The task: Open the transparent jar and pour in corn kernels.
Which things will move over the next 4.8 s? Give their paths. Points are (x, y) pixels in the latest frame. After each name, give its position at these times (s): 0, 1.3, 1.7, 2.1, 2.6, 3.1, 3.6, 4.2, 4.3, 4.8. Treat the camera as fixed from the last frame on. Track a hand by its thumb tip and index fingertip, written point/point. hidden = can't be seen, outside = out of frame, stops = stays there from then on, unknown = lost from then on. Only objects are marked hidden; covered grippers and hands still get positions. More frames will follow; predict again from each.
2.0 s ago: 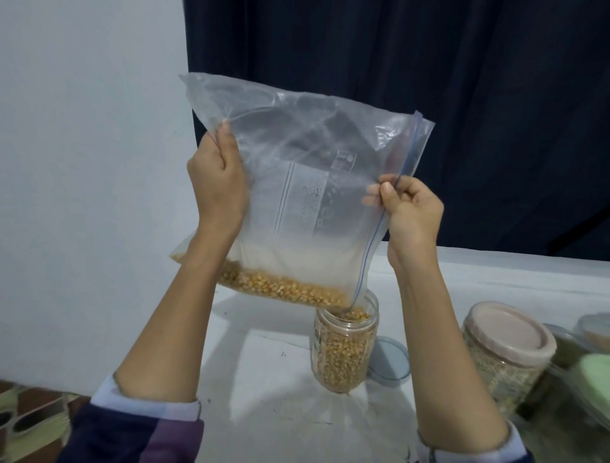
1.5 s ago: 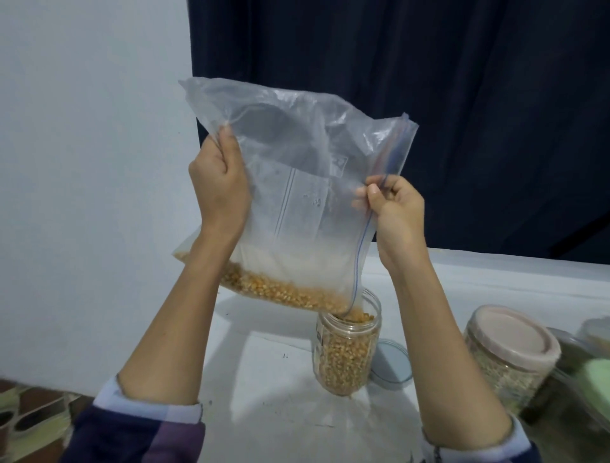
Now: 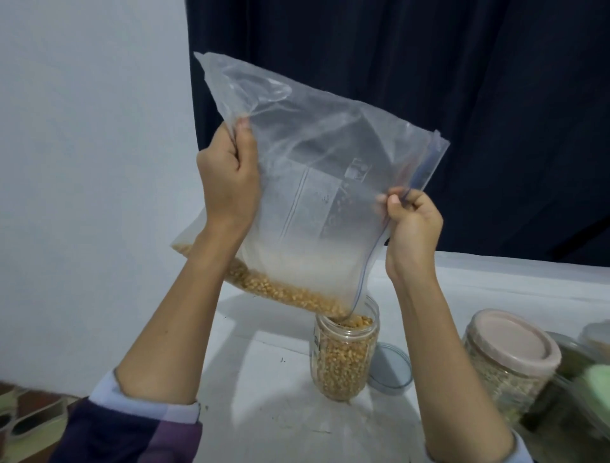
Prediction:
clear zip storage bag: (307, 196) (300, 189) (301, 186) (302, 188) (305, 190) (306, 192) (309, 208) (306, 209) (311, 208) (315, 201)
left hand: (241, 119)/(248, 155) (242, 113)/(244, 139) (249, 106)/(249, 133) (254, 107)/(252, 135) (257, 111)/(252, 139) (254, 116)/(249, 145) (248, 122)/(254, 123) (254, 115)/(262, 133) (253, 115)/(258, 131) (266, 100)/(270, 111)
right hand: (387, 197)/(388, 190) (381, 197)/(381, 188) (381, 196)/(381, 189) (379, 199)/(378, 190) (381, 202)/(381, 193) (386, 204)/(385, 194) (391, 208)/(390, 197) (382, 206)/(382, 197) (390, 206)/(390, 195) (400, 201)/(399, 191)

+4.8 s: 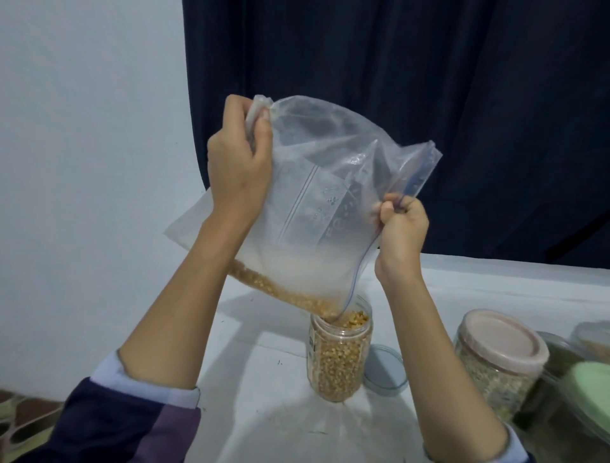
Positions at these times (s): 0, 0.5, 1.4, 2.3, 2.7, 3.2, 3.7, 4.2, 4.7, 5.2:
clear zip storage bag: (307, 205) (302, 203) (302, 208) (304, 203) (318, 202) (340, 198) (336, 198) (319, 201) (292, 205) (290, 240)
left hand: (258, 109)/(262, 120) (249, 111)/(252, 122) (249, 111)/(248, 126) (265, 99)/(265, 111) (295, 91)/(292, 106) (343, 80)/(334, 93) (340, 80)/(331, 91) (312, 82)/(305, 97) (215, 121)/(216, 136) (235, 148)/(221, 115)
right hand: (390, 204)/(388, 195) (388, 203)/(384, 192) (386, 205)/(383, 194) (386, 207)/(384, 196) (397, 210)/(397, 199) (410, 219)/(412, 210) (404, 218)/(407, 209) (392, 208)/(392, 197) (377, 178)/(369, 169) (324, 166)/(312, 161)

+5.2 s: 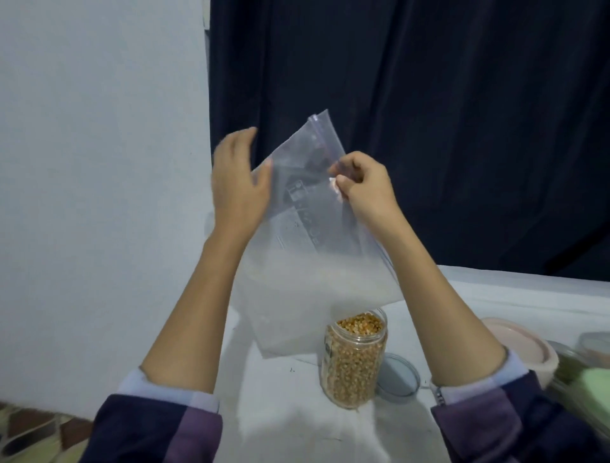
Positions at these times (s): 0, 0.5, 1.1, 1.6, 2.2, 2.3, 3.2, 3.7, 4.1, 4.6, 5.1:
clear zip storage bag: (310, 248) (358, 255) outside hidden outside outside outside outside outside outside outside
clear jar of soybeans: (597, 351) (597, 351) (597, 351) (597, 351) (597, 351) (597, 351) (597, 351) (597, 351) (597, 351) (597, 351) outside
left hand: (262, 161)/(249, 131) (316, 144)/(311, 156) (358, 174)/(361, 192) outside outside outside outside outside outside outside outside/(608, 326)
right hand: (343, 179)/(333, 174) (349, 206)/(345, 194) (501, 238)/(531, 246) outside outside outside outside outside outside outside outside

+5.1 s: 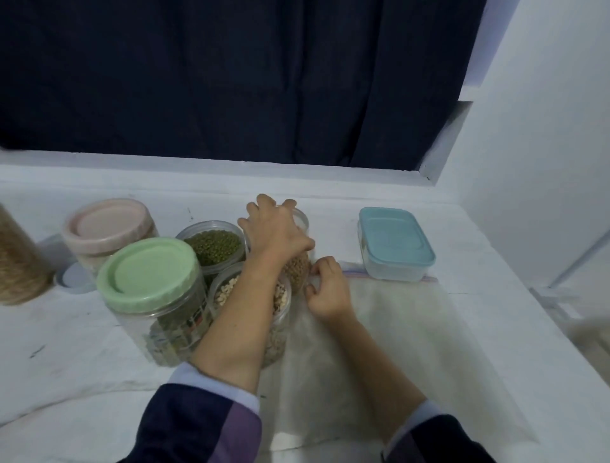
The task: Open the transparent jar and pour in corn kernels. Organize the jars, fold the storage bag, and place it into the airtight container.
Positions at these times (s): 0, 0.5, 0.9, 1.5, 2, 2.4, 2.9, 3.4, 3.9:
clear jar of corn kernels: (17, 260) (17, 260) (17, 260) (17, 260) (5, 254) outside outside outside outside
pale blue round jar lid: (76, 277) (76, 277) (76, 277) (76, 277) (88, 253) outside outside outside outside
clear jar of soybeans: (294, 256) (295, 259) (285, 237) stops
left hand: (309, 243)/(291, 202) (313, 246)/(301, 207) (291, 179)/(286, 154) outside outside outside outside outside outside
right hand: (308, 286)/(311, 281) (329, 279)/(330, 261) (295, 183)/(302, 165) (36, 207)/(69, 194) (57, 262)/(79, 221) outside outside outside outside

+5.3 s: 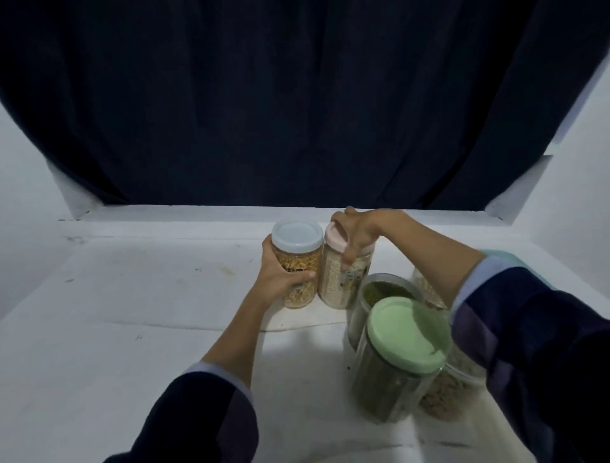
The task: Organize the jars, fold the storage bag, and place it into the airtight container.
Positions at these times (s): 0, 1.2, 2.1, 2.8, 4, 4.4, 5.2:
clear jar of corn kernels: (297, 270) (338, 224) stops
pale blue round jar lid: (297, 235) (340, 195) stops
jar of oats with pink lid: (344, 267) (374, 223) (375, 215) stops
clear jar with green lid: (398, 359) (398, 359) (363, 356) (388, 246) (410, 219) (412, 213) (414, 212)
clear jar of green mung beans: (381, 298) (381, 298) (381, 298) (389, 318) (395, 264) (426, 247) (433, 252)
left hand: (314, 275)/(280, 235) (354, 229)/(308, 208) (287, 280)/(300, 277) (397, 340)/(365, 274) (404, 275)/(375, 238) (438, 261)/(404, 229) (431, 280)/(408, 258)
right hand: (340, 270)/(332, 219) (359, 210)/(373, 183) (391, 369)/(321, 318) (386, 244)/(379, 212) (418, 194)/(432, 177) (436, 197)/(436, 201) (442, 258)/(444, 275)

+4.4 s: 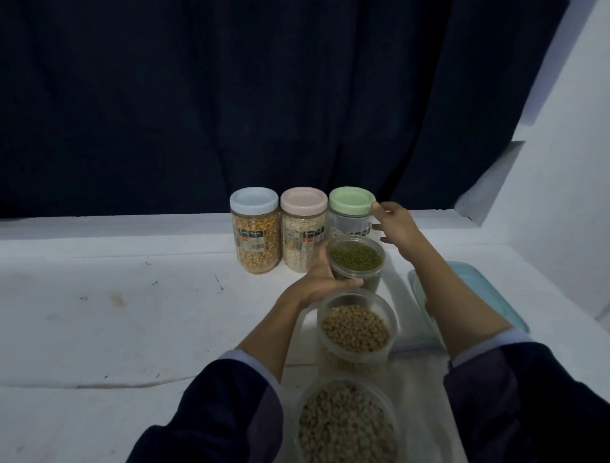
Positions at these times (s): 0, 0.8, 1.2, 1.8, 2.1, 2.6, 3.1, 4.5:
clear jar of soybeans: (355, 333) (346, 336) (231, 359) (224, 355) (236, 323) (242, 279) (235, 276) (342, 311)
clear jar of black-eyed peas: (347, 425) (347, 425) (347, 425) (309, 349) (304, 305) (300, 277) (298, 278) (376, 298)
translucent rectangular container: (467, 313) (467, 313) (467, 313) (467, 313) (467, 313) (467, 313) (467, 313) (452, 264)
teal rectangular container lid: (477, 296) (477, 296) (477, 296) (477, 296) (477, 296) (477, 296) (477, 296) (500, 245)
left hand: (365, 286)/(336, 241) (335, 321)/(320, 286) (240, 324)/(207, 289) (236, 319)/(192, 314) (250, 289)/(218, 290) (255, 258)/(230, 260) (241, 262)/(203, 259) (438, 251)/(483, 245)
right hand: (371, 200)/(378, 204) (354, 288)/(363, 309) (282, 365)/(283, 328) (296, 373)/(300, 315) (294, 316)/(301, 275) (292, 279)/(300, 243) (310, 259)/(309, 243) (492, 241)/(480, 241)

